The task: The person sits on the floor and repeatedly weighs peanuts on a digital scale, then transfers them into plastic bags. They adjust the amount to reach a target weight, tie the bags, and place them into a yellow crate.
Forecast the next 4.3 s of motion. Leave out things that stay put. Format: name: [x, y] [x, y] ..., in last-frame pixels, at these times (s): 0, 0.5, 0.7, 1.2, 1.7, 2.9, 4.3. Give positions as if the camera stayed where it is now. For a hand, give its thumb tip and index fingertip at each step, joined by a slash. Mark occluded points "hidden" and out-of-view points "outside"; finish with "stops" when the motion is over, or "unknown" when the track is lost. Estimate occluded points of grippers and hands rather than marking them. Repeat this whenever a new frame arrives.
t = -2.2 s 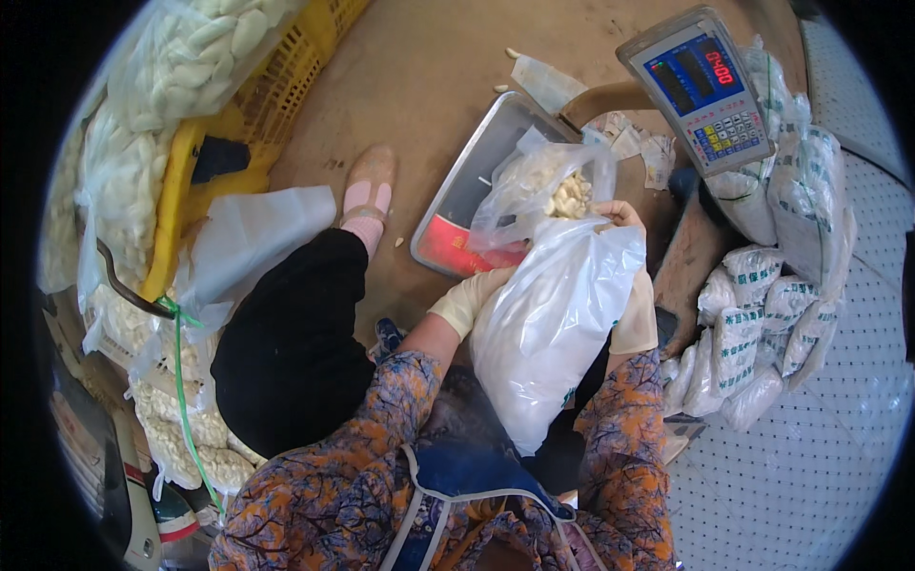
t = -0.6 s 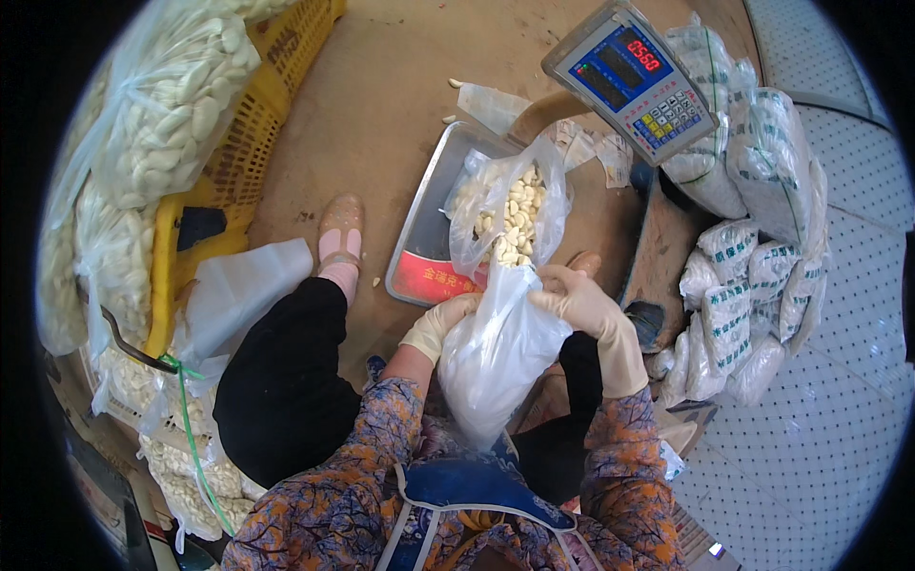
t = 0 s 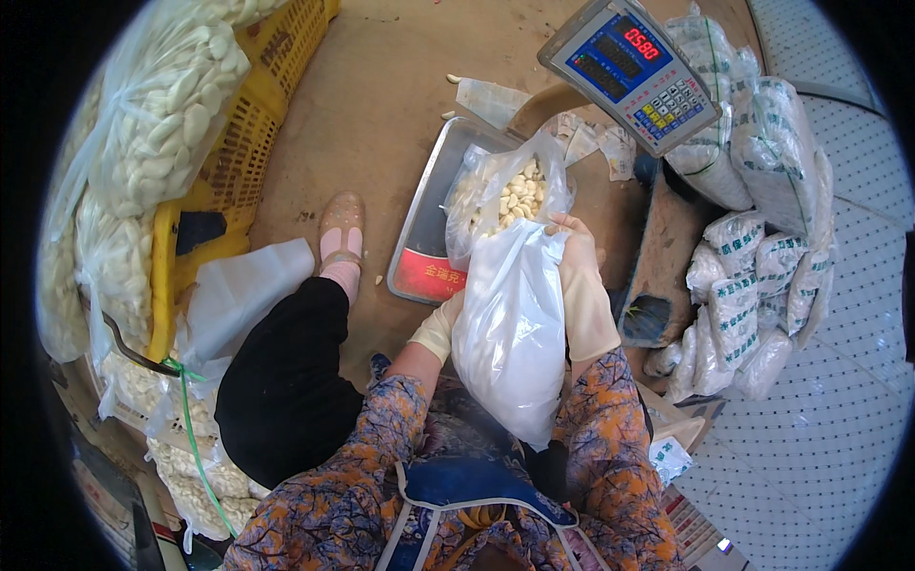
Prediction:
white plastic bag with green print: [512, 328] [508, 330] [510, 329] [517, 337] [513, 352] [526, 330] [544, 339]
left hand: [491, 277]/[515, 288] [487, 281]/[513, 291] [484, 279]/[512, 290] [486, 288]/[507, 290] [477, 287]/[506, 289] [497, 279]/[524, 283] [523, 289]/[547, 296]
right hand: [549, 228]/[551, 214] [542, 222]/[538, 205] [567, 254]/[573, 253] [589, 355]/[597, 355] [470, 229]/[453, 203] [565, 206]/[561, 196] [605, 214]/[597, 207]

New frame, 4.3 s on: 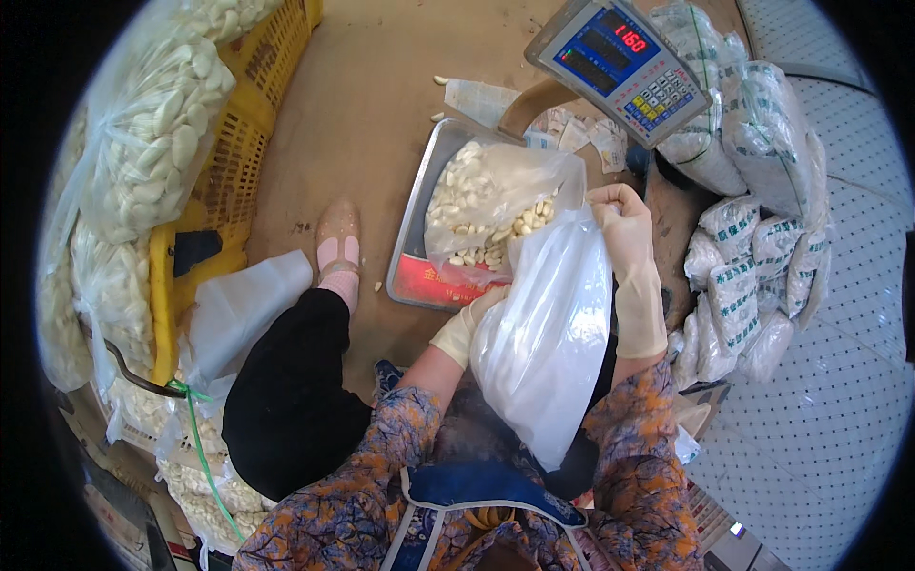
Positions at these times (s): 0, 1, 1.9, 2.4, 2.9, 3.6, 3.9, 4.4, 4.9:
white plastic bag with green print: [546, 335] [478, 366] [464, 385] stops
left hand: [522, 287]/[547, 293] [479, 326]/[488, 313] [446, 375]/[441, 358] [445, 247]/[437, 213] [417, 202]/[413, 207] [450, 199]/[449, 202] [461, 205]/[456, 203] [461, 206]/[456, 206] [470, 199]/[471, 210]
right hand: [600, 208]/[592, 200] [512, 387]/[510, 368] [495, 407]/[488, 386] [482, 261]/[473, 246] [436, 224]/[442, 218] [534, 228]/[524, 223] [694, 367]/[689, 358] [527, 320]/[521, 313] [512, 236]/[518, 216]

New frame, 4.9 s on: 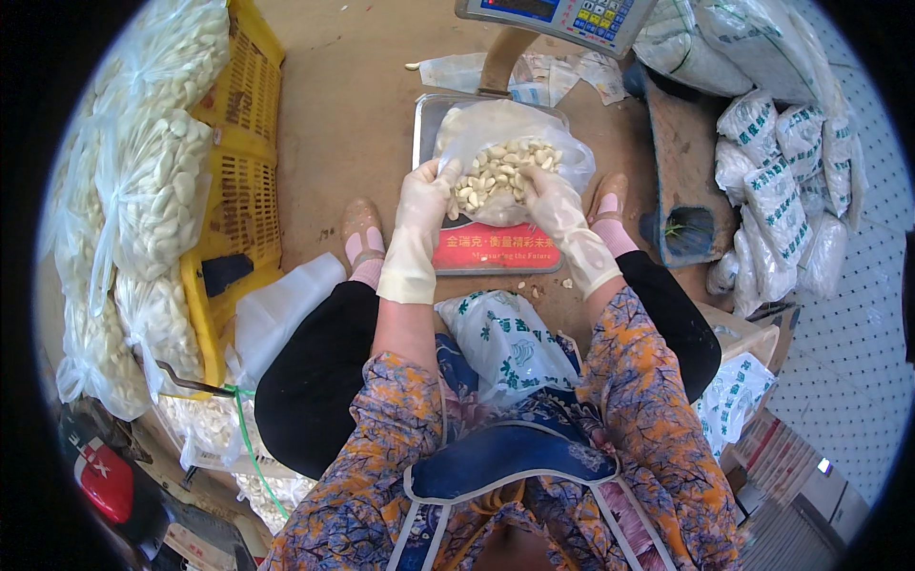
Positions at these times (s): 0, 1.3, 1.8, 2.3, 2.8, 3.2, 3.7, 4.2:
clear plastic bag full of garlic cloves: [510, 163] [501, 167] [489, 173] [516, 176] [516, 165] stops
thin translucent plastic bag: hidden hidden hidden hidden hidden [290, 293] [314, 309] [325, 371]
bundle of empty plastic bags: [279, 307] [279, 307] [279, 307] [279, 307] [279, 307] [279, 307] [285, 334] [288, 364]
left hand: [460, 158]/[467, 168] [459, 150]/[440, 120] [447, 169]/[411, 120] [428, 137]/[418, 113] [240, 242]/[222, 210] [274, 307]/[280, 304] [296, 324]/[292, 327] [322, 382]/[323, 392]
right hand: [523, 186]/[524, 166] [555, 188]/[543, 157] [515, 209]/[518, 183] [582, 231]/[587, 189] [556, 310]/[552, 286] [559, 328]/[555, 306] stops

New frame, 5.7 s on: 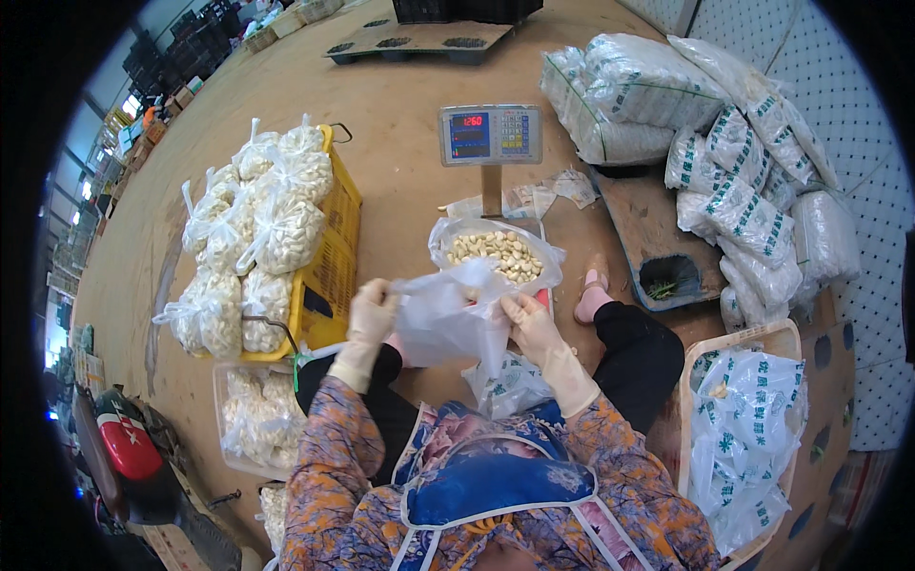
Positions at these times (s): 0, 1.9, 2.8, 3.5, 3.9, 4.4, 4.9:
thin translucent plastic bag: [450, 314] [444, 272] [442, 356] [428, 293] [424, 303] [401, 326] [429, 350]
left hand: [397, 294]/[393, 290] [370, 294]/[366, 294] [405, 354]/[420, 347] [388, 294]/[403, 288] [388, 306]/[398, 286] [415, 330]/[435, 311] [403, 354]/[411, 334]
right hand: [502, 298]/[493, 301] [514, 262]/[506, 257] [494, 270]/[496, 251] [499, 275]/[494, 260] [485, 255]/[483, 245] [423, 366]/[424, 360] [484, 292]/[484, 293]

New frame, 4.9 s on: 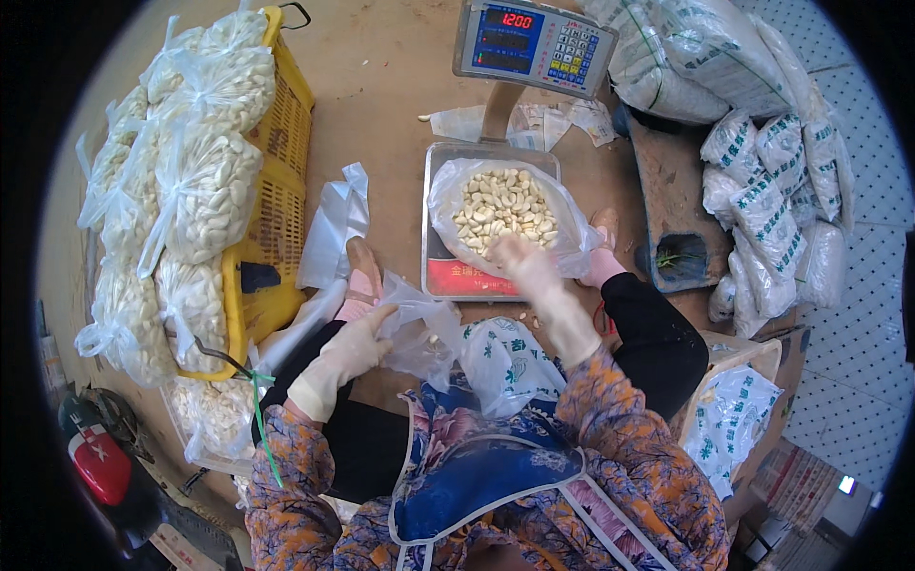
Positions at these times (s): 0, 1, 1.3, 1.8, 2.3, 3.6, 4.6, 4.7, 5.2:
thin translucent plastic bag: [422, 333] [444, 332] [445, 328] [442, 326] [429, 361] [426, 281] [384, 306] [364, 298] [351, 255]
left hand: [390, 344]/[395, 309] [428, 348]/[443, 319] [427, 351]/[443, 322] [424, 350]/[439, 322] [417, 371]/[429, 335] [364, 321]/[376, 285] [299, 280]/[321, 232] [268, 277]/[290, 232] [286, 258]/[305, 223]
right hand: [495, 258]/[491, 254] [527, 233]/[521, 221] [527, 230]/[529, 229] [518, 223]/[515, 229] [747, 345]/[745, 347] [482, 236]/[477, 201] [348, 278]/[348, 283] [343, 251]/[347, 265] [340, 264]/[337, 239]

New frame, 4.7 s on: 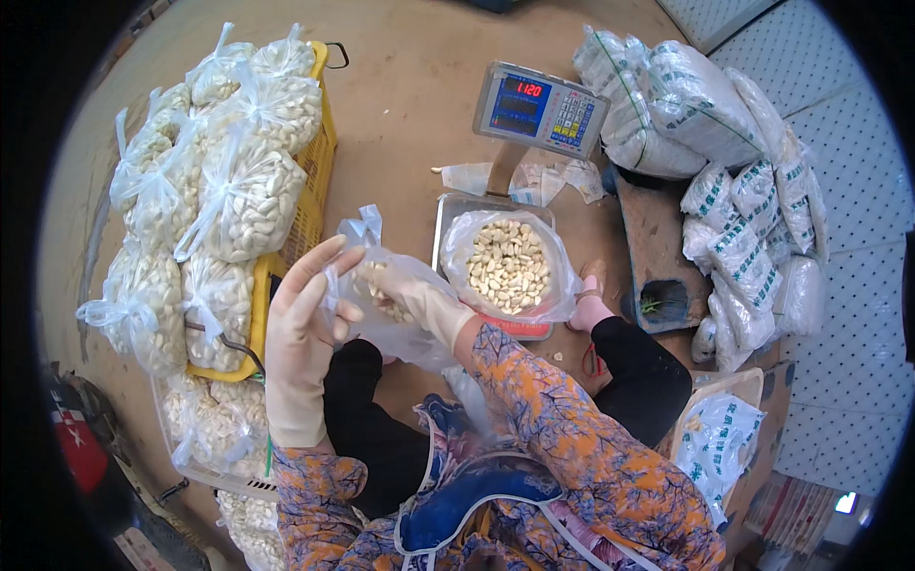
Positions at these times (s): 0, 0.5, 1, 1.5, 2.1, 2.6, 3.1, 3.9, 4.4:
thin translucent plastic bag: [396, 307] [384, 272] [378, 270] [394, 259] [388, 274] [346, 272] [364, 248] [374, 240] [367, 250]
left hand: [317, 278]/[334, 246] [331, 266]/[344, 243] [293, 265]/[307, 245] [312, 256]/[322, 240] [336, 267]/[346, 243] [293, 246]/[298, 227] [313, 240]/[319, 225] [315, 240]/[320, 224] [298, 229]/[303, 212]
right hand: [362, 279]/[362, 294] [355, 292]/[352, 271] [488, 306]/[498, 263] [490, 298]/[488, 271] [431, 283]/[426, 271] [363, 277]/[361, 267] [520, 284]/[517, 274] [520, 276]/[522, 271] [523, 259]/[521, 257]

